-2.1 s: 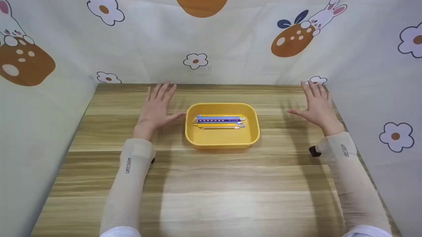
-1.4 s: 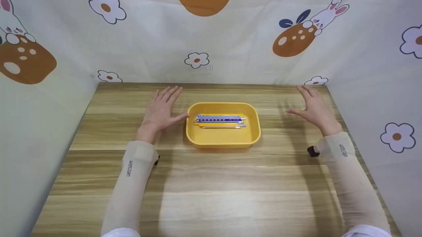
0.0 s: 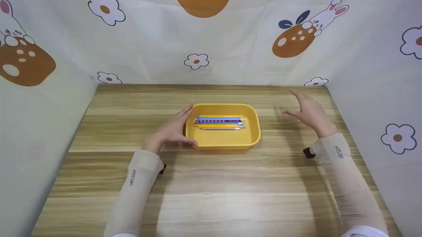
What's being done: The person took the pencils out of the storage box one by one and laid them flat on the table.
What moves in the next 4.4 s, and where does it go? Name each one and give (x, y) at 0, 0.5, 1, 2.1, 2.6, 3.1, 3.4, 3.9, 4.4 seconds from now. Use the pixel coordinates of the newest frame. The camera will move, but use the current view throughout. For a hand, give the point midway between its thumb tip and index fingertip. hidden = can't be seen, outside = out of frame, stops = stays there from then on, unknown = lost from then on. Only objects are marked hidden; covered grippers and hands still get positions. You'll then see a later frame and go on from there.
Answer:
right hand: (284, 102) (273, 100) (263, 99) (230, 104) (220, 109) (218, 123) (218, 125) (217, 124) (219, 127)

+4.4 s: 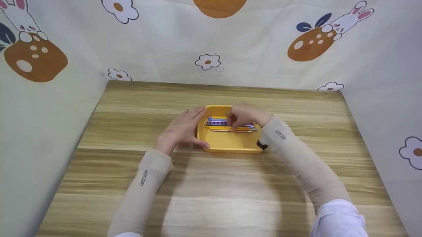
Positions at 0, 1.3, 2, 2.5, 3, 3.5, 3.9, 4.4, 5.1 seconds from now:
thin gold pencil: (233, 131) (232, 131) (230, 123) (242, 111) (264, 112) (286, 117) (296, 122) (299, 128) (293, 133)
right hand: (228, 130) (233, 131) (232, 123) (242, 114) (262, 114) (283, 118) (293, 123) (298, 129) (291, 133)

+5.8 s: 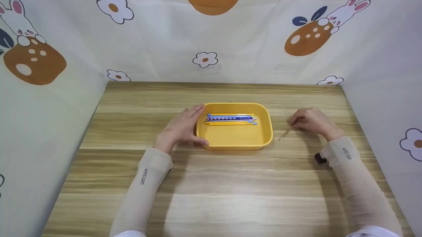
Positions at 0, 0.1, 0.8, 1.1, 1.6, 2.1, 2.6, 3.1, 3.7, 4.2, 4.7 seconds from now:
right hand: (289, 126) (289, 126) (287, 117) (282, 114) (264, 111) (239, 111) (224, 118) (225, 123) (225, 126) (224, 128) (221, 123)

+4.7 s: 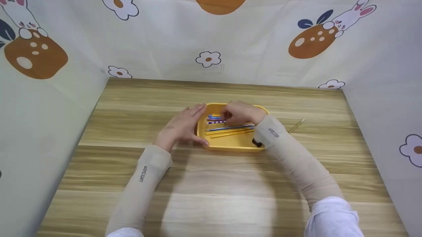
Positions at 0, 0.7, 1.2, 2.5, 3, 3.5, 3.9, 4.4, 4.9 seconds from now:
purple patterned pencil: (230, 120) (234, 114) (243, 110) (279, 106) (290, 111) (289, 114) (290, 116) (287, 121) (287, 121)
right hand: (223, 124) (228, 116) (238, 112) (273, 108) (284, 112) (284, 116) (285, 119) (283, 123) (283, 124)

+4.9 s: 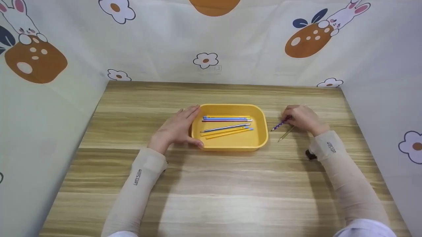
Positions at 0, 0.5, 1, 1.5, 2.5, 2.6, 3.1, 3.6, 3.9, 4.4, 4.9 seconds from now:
right hand: (281, 123) (281, 124) (282, 123) (284, 121) (281, 116) (279, 116) (269, 115) (256, 114) (249, 112) (234, 111) (217, 112)

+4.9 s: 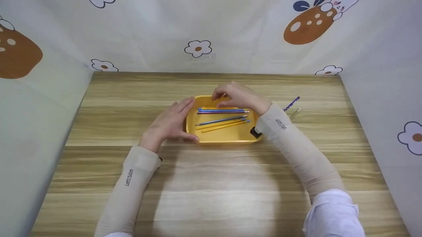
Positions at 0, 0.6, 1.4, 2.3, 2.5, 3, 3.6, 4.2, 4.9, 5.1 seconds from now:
yellow pencil: (220, 124) (220, 124) (220, 126) (219, 121) (220, 119) (219, 115) (223, 113) (229, 116) (243, 114) (249, 113)
right hand: (212, 105) (209, 116) (221, 126) (221, 121) (220, 120) (220, 115) (224, 114) (231, 117) (245, 116) (251, 115)

